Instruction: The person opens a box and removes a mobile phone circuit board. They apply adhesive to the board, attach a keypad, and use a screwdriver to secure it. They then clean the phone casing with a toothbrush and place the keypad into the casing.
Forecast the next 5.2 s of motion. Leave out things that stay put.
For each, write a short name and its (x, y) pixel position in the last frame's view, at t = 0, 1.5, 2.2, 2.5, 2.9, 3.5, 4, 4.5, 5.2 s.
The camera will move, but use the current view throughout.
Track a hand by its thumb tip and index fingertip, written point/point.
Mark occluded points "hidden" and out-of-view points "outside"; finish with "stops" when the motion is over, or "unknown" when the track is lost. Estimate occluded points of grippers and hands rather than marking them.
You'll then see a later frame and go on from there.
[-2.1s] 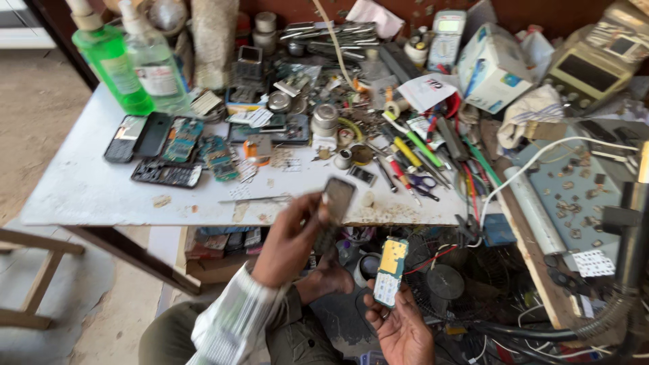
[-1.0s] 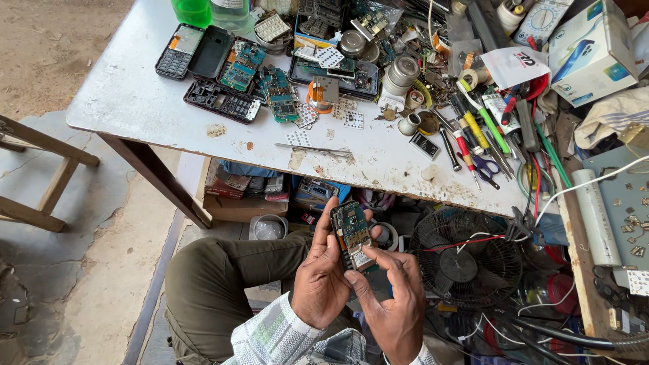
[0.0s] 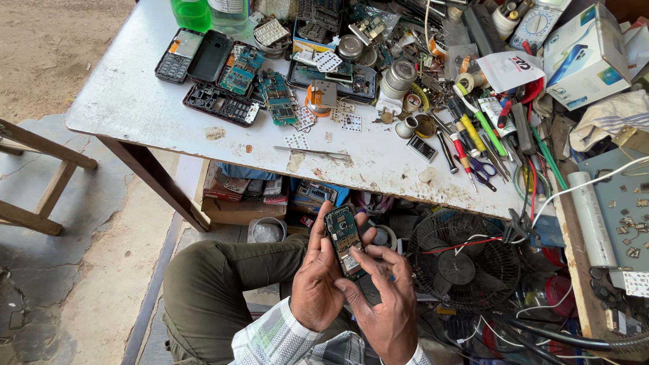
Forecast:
green phone circuit board: (346, 241) (353, 272) (349, 270) (347, 268) (341, 259) (319, 229) (319, 233) (325, 238) (325, 239)
left hand: (326, 239)/(326, 202) (335, 257)/(346, 231) (349, 268)/(336, 227) (347, 268)/(337, 224) (343, 262)/(322, 213) (321, 233)/(299, 191) (320, 237)/(309, 203) (331, 248)/(309, 203) (303, 245)/(298, 207)
right hand: (339, 285)/(356, 249) (357, 239)/(360, 224) (349, 242)/(347, 235) (348, 240)/(346, 235) (353, 230)/(347, 217) (338, 258)/(339, 258) (331, 260)/(337, 252) (337, 267)/(345, 254) (354, 258)/(352, 248)

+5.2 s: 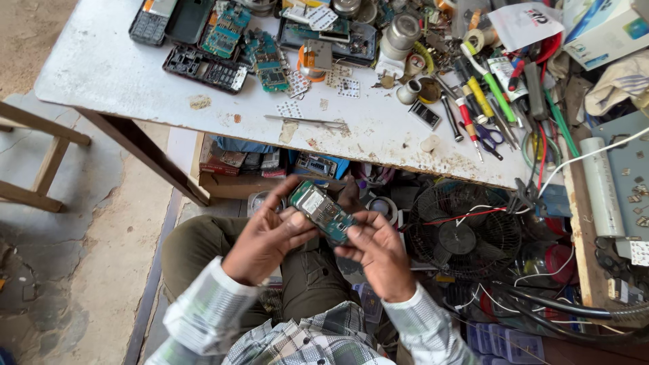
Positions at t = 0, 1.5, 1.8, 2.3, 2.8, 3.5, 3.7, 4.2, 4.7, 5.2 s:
green phone circuit board: (323, 212) (321, 221) (319, 211) (337, 226) (332, 206) (360, 193) (360, 196) (362, 198) (362, 201) (363, 204)
black phone mid-frame with white end: (205, 68) (205, 68) (205, 68) (205, 68) (205, 68) (205, 68) (205, 68) (208, 75) (129, 84) (121, 84)
left hand: (300, 219)/(295, 180) (319, 222)/(321, 199) (311, 209)/(306, 193) (323, 241)/(327, 222) (324, 225)/(323, 211) (261, 107)/(176, 64) (261, 94)/(170, 39) (256, 102)/(176, 44) (187, 101)/(82, 57) (265, 102)/(179, 44)
right hand: (353, 231)/(351, 220) (340, 230)/(349, 204) (345, 232)/(348, 211) (358, 213)/(364, 183) (336, 228)/(334, 219) (371, 207)/(364, 196) (369, 205)/(365, 198) (371, 207)/(366, 201) (371, 209)/(366, 203) (373, 215)/(368, 205)

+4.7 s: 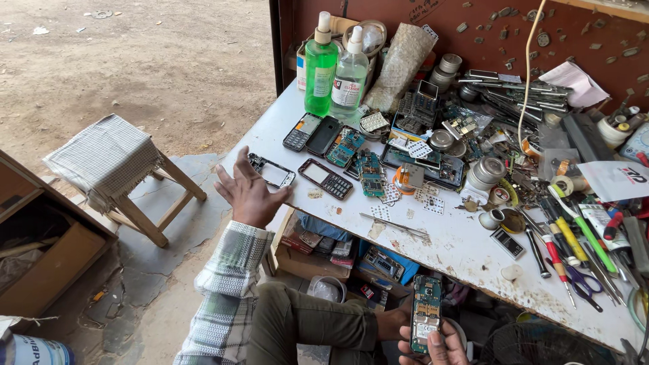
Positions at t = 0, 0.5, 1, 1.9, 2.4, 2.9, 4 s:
green phone circuit board: (426, 315) (426, 318) (441, 315) outside (452, 324) (455, 269) (463, 260)
maroon phone front cover with key holes: (326, 178) (329, 179) (355, 238) (384, 335) (377, 330) (368, 337) (359, 328)
left hand: (295, 187)/(241, 147) (354, 199)/(305, 148) (370, 282)/(326, 204) outside/(333, 274) (383, 349)/(378, 285) (380, 362)/(364, 286) (374, 354)/(356, 287)
right hand: (436, 327)/(430, 319) (438, 334)/(433, 322) (451, 340)/(442, 315) outside (466, 362)/(456, 328) (453, 302)/(449, 290) outside

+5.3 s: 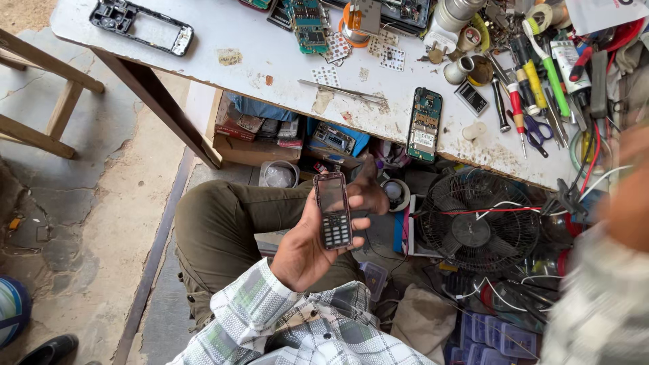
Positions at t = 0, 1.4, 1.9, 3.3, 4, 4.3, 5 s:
black phone mid-frame with white end: (142, 25) (142, 25) (142, 25) (142, 25) (142, 25) (152, 28) (266, 143)
maroon phone front cover with key holes: (334, 211) (349, 205) (320, 165) (250, 50) stops
green toothbrush with white head: hidden (392, 241) (361, 221) (406, 187) hidden hidden (369, 231)
left hand: (315, 205)/(332, 177) (333, 215)/(340, 194) (320, 199)/(316, 155) (289, 174)/(290, 155) (165, 28)/outside (198, 59)/outside (304, 190)/(207, 107)
right hand: (545, 141)/(588, 111) (373, 225)/(367, 217) (342, 188)/(345, 175) (392, 173)/(424, 154) (351, 206)/(347, 204) (345, 209)/(350, 200) (346, 218)/(340, 206)

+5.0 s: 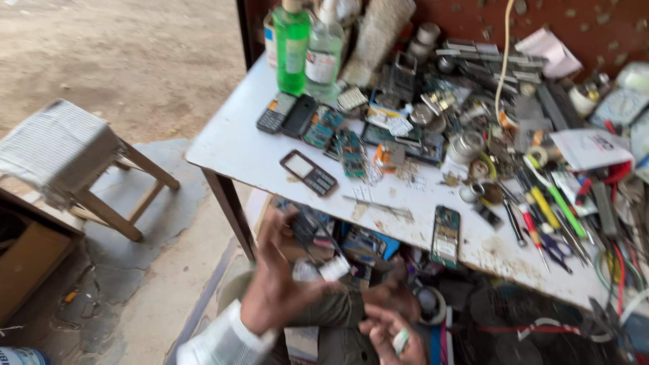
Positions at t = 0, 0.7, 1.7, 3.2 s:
black phone mid-frame with white end: (316, 241) (363, 312) (374, 308) (255, 156)
green toothbrush with white head: (401, 342) outside outside hidden
left hand: (338, 287)/(271, 211) (331, 298)/(341, 269) (346, 291)/(352, 273) (237, 143)/(231, 133)
right hand: (376, 323)/(370, 309) (390, 347)/(380, 353) (406, 338)/(388, 329) (369, 311)/(373, 292)

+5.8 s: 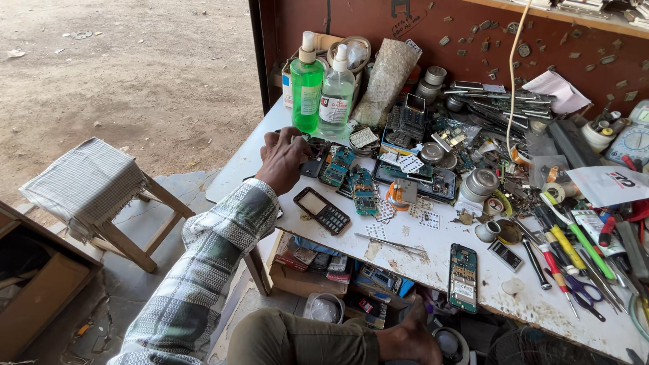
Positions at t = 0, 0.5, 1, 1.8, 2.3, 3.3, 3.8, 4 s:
maroon phone mid-frame: (308, 152) (320, 168) (378, 328) outside outside (371, 364) (408, 360) (420, 357)
left hand: (302, 162)/(308, 154) (295, 197)/(309, 190) outside/(359, 340) (345, 347)/(371, 328) (351, 350)/(376, 330) (338, 344)/(355, 318) (317, 325)/(344, 305) (304, 325)/(333, 300)

